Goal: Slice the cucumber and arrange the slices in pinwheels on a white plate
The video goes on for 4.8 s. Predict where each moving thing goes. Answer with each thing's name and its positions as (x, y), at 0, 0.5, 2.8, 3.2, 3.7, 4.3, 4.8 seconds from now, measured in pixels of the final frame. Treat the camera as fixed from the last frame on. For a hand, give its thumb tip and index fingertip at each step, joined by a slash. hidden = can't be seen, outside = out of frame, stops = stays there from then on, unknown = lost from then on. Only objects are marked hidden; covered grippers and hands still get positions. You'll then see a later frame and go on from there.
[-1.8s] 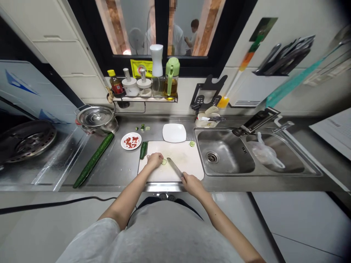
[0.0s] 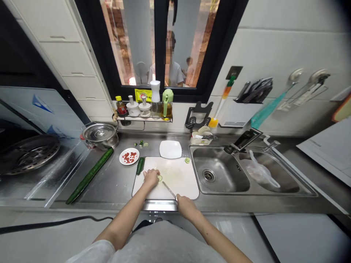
kitchen cleaver with black handle: (170, 191) (195, 189) (195, 180) (193, 176) stops
white square plate: (171, 149) (171, 149) (170, 148) (170, 160) (168, 176) stops
thin cucumber slice: (160, 178) (159, 178) (148, 179) stops
left hand: (156, 178)/(159, 175) (156, 177)/(158, 176) (164, 150)/(163, 149) (160, 163)/(158, 161) (157, 180)/(155, 178) (157, 180)/(155, 178) (146, 174)/(145, 172)
right hand: (182, 203)/(177, 200) (195, 188)/(194, 189) (201, 171)/(204, 169) (184, 163)/(183, 163) (182, 180)/(181, 181) (181, 183)/(180, 183) (182, 182)/(183, 179)

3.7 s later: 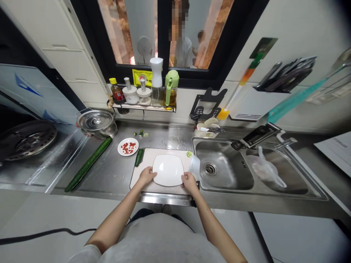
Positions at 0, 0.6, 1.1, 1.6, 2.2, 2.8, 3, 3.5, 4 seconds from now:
left hand: (156, 173)/(154, 172) (156, 174)/(154, 171) (144, 167)/(144, 165) (144, 174)/(141, 173) (142, 173)/(141, 171) (143, 172)/(144, 171) (143, 172)/(144, 170) (143, 172)/(144, 172) (150, 170)/(149, 169)
right hand: (183, 175)/(181, 176) (182, 178)/(180, 178) (182, 178)/(183, 173) (183, 177)/(185, 171) (183, 179)/(184, 173) (183, 179)/(183, 175) (183, 179)/(182, 175) (181, 178)/(180, 175) (173, 170)/(172, 169)

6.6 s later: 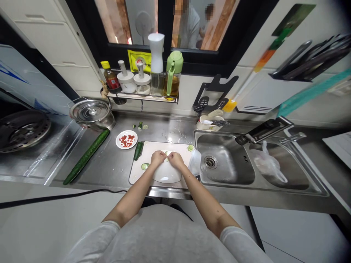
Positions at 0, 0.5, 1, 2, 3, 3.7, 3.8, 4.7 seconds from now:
thin cucumber slice: hidden hidden hidden hidden (148, 166) (148, 167) (148, 167) (162, 166)
left hand: (167, 156)/(166, 156) (165, 155)/(164, 154) (166, 155)/(166, 153) (166, 155)/(166, 153) (146, 166)/(147, 165) (146, 165)/(145, 166) (146, 165)/(145, 165) (160, 163)/(163, 166)
right hand: (169, 156)/(169, 158) (169, 155)/(170, 156) (170, 155)/(170, 155) (169, 157)/(169, 155) (177, 169)/(175, 171) (173, 175)/(171, 176) (172, 175)/(171, 174) (165, 165)/(164, 168)

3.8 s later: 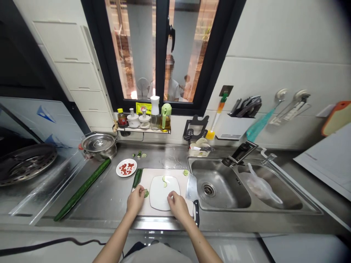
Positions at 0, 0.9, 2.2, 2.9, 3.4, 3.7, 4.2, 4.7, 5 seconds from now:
thin cucumber slice: (146, 193) (160, 188) (165, 181) (163, 178) stops
left hand: (144, 190)/(143, 191) (158, 184)/(161, 189) (166, 180)/(163, 178) (160, 181)/(161, 178) (162, 180)/(161, 178) (163, 180)/(161, 180) (151, 181)/(150, 181) (143, 193)/(142, 191) (142, 193)/(141, 193)
right hand: (170, 197)/(168, 197) (163, 186)/(162, 189) (167, 181)/(166, 181) (167, 179)/(166, 179) (167, 179)/(168, 176) (168, 179)/(169, 178) (178, 179)/(177, 181) (180, 188)/(180, 192) (179, 190)/(179, 194)

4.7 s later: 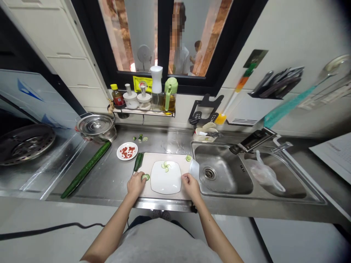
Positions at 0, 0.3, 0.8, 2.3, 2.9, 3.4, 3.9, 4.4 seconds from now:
thin cucumber slice: (146, 177) (147, 177) (147, 177) (160, 168) (159, 167) (160, 165) (172, 179) (175, 173)
left hand: (145, 177)/(144, 175) (144, 177)/(143, 177) (146, 175)/(144, 176) (156, 164)/(156, 169) (159, 168)/(158, 167) (160, 168)/(156, 165) (173, 176)/(169, 172) (173, 174)/(174, 169)
right hand: (182, 176)/(183, 179) (182, 178)/(182, 181) (181, 178)/(180, 181) (164, 166)/(163, 168) (163, 166)/(162, 168) (163, 168)/(162, 170) (175, 178)/(174, 181) (178, 176)/(178, 177)

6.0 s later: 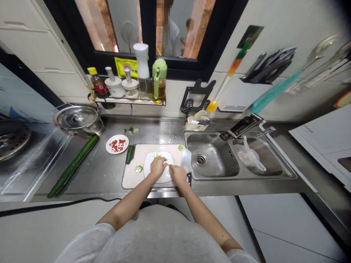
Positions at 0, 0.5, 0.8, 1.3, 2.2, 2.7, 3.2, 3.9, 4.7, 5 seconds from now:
thin cucumber slice: hidden hidden (140, 169) (140, 168) (143, 167) (153, 164) (155, 162) (155, 161) (167, 161) (168, 161)
left hand: (167, 163)/(167, 161) (160, 162)/(161, 160) (137, 164)/(137, 162) (137, 169)/(135, 167) (143, 166)/(141, 165) (152, 164)/(150, 162) (154, 163)/(153, 157) (155, 163)/(153, 159) (166, 165)/(165, 163) (166, 165)/(166, 164)
right hand: (171, 168)/(170, 168) (177, 165)/(176, 163) (186, 167)/(184, 165) (177, 167)/(175, 166) (169, 167)/(167, 166) (156, 163)/(156, 164) (158, 163)/(158, 164) (158, 162)/(160, 164) (171, 162)/(170, 162) (171, 163)/(170, 162)

